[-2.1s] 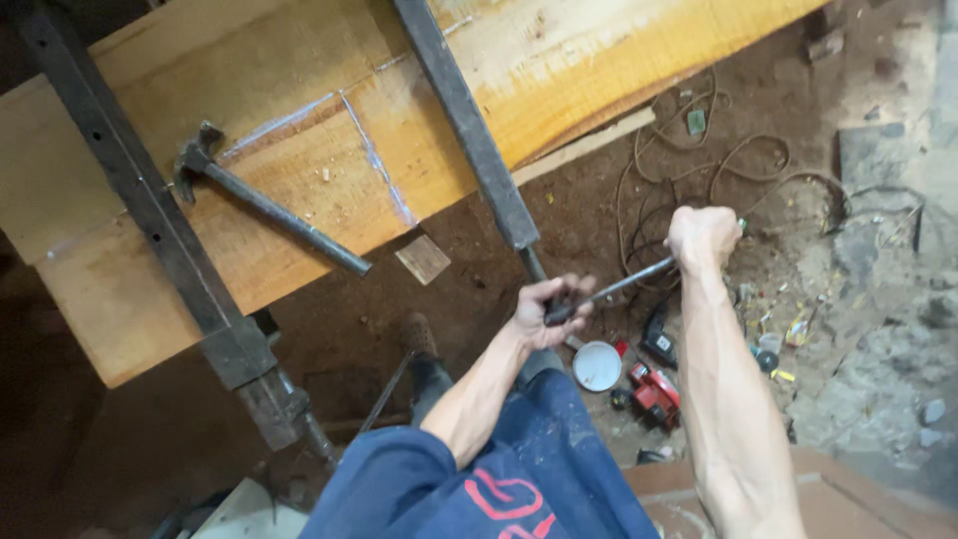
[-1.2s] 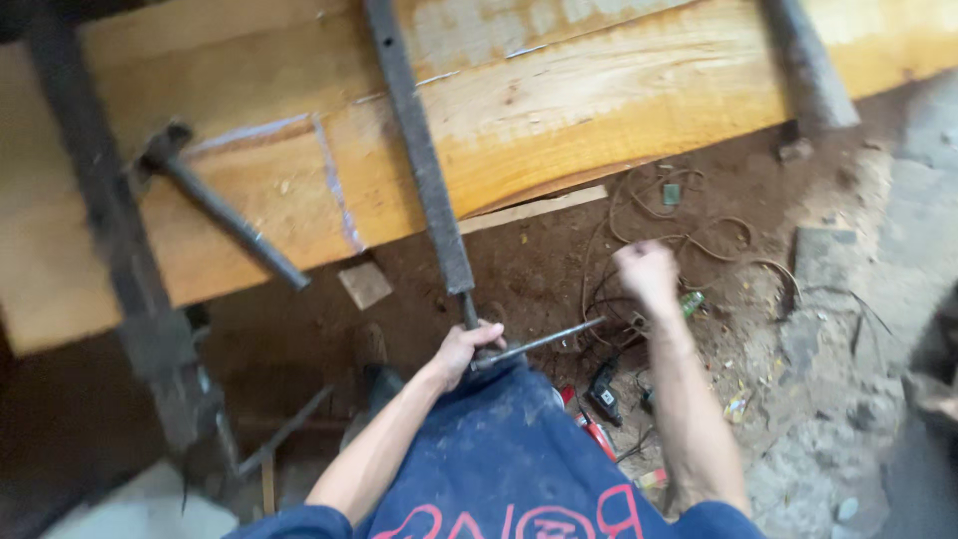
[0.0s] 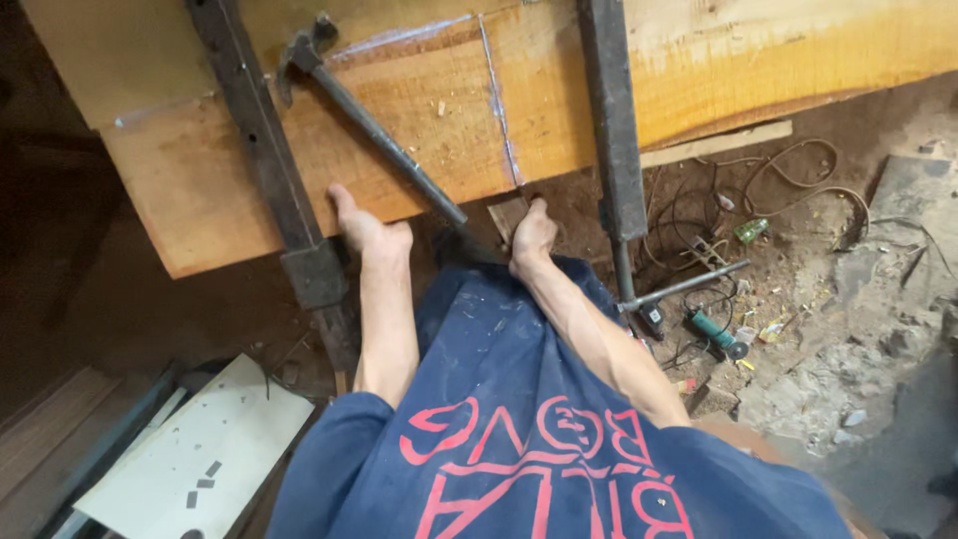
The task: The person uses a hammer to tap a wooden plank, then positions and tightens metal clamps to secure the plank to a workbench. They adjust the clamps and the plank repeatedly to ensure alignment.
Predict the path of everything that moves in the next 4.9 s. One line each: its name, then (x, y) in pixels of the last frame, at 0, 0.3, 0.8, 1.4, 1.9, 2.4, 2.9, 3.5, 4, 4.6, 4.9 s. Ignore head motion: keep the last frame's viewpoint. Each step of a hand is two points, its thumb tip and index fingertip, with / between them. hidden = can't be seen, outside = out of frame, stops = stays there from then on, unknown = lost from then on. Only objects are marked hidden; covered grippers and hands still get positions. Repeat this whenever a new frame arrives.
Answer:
left hand: (328, 188)/(348, 168) (320, 177)/(343, 160) (318, 184)/(340, 165) (353, 175)/(374, 172) (452, 219)/(458, 219) (336, 178)/(365, 169) (330, 173)/(358, 164) (330, 177)/(341, 179) (558, 205)/(543, 173) (526, 229)/(517, 187) (528, 225)/(526, 184)
right hand: (539, 196)/(517, 206) (538, 197)/(522, 200) (538, 188)/(515, 205) (544, 184)/(513, 201) (547, 182)/(516, 178) (549, 193)/(530, 204) (540, 201)/(528, 208) (536, 189)/(530, 200) (798, 203)/(785, 194) unknown

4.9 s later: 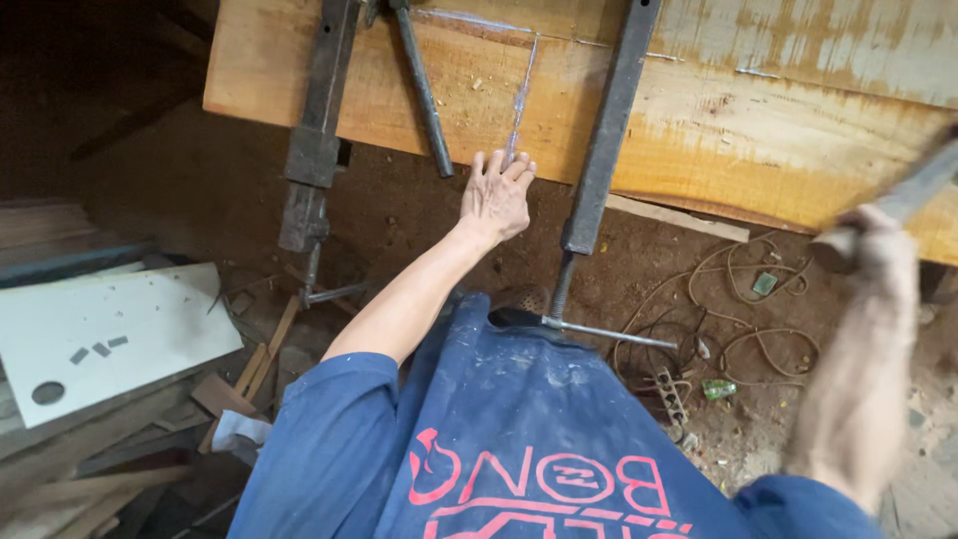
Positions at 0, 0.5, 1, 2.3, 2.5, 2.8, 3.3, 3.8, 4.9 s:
hatchet with wooden handle: (910, 195) (553, 283) (508, 203) (467, 229) (468, 226) (458, 238) (665, 195) (716, 184) (716, 184)
metal bar clamp's screw handle: (611, 334) (611, 334) (611, 334) (611, 334) (611, 334) (611, 334) (611, 334) (570, 330) (569, 330)
left hand: (517, 196)/(529, 165) (516, 161)/(520, 126) (513, 151)/(514, 103) (513, 170)/(545, 95) (510, 168)/(543, 90) (510, 164)/(546, 90) (507, 140)/(525, 76) (498, 147)/(498, 103) (578, 260)/(609, 307)
right hand: (846, 223)/(839, 221) (541, 288)/(581, 264) (508, 222)/(535, 193) (503, 204)/(496, 210) (508, 206)/(502, 213) (475, 203)/(470, 209) (656, 163)/(664, 168) (642, 315)/(649, 323) (644, 322)/(645, 341)

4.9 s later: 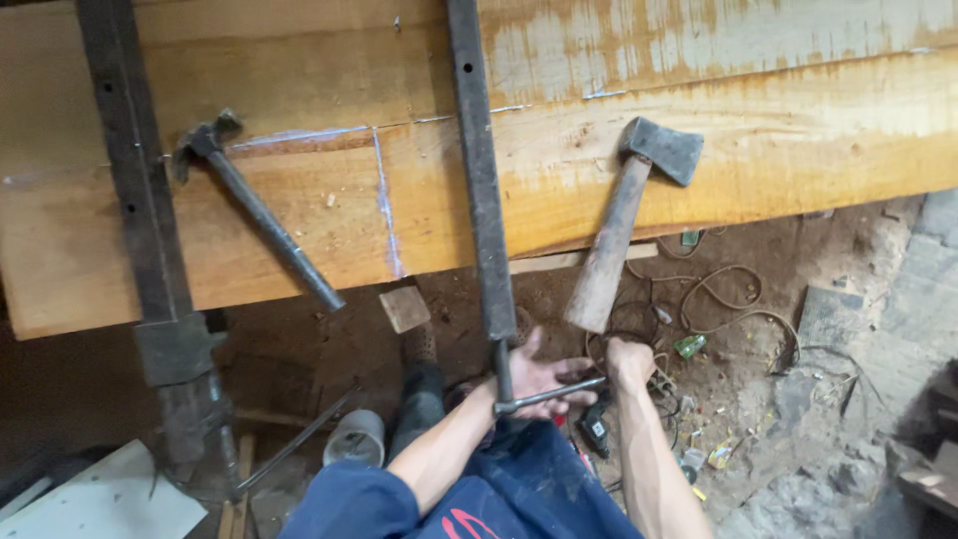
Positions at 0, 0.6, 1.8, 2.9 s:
metal bar clamp's screw handle: (557, 392) (554, 408) (518, 414) (478, 384)
left hand: (536, 330)/(585, 365) (512, 372)/(542, 397) (538, 344)/(524, 363) (501, 349)/(489, 363)
right hand: (615, 341)/(623, 355) (547, 360)/(545, 373) (511, 418)/(520, 400) (474, 383)/(507, 357)

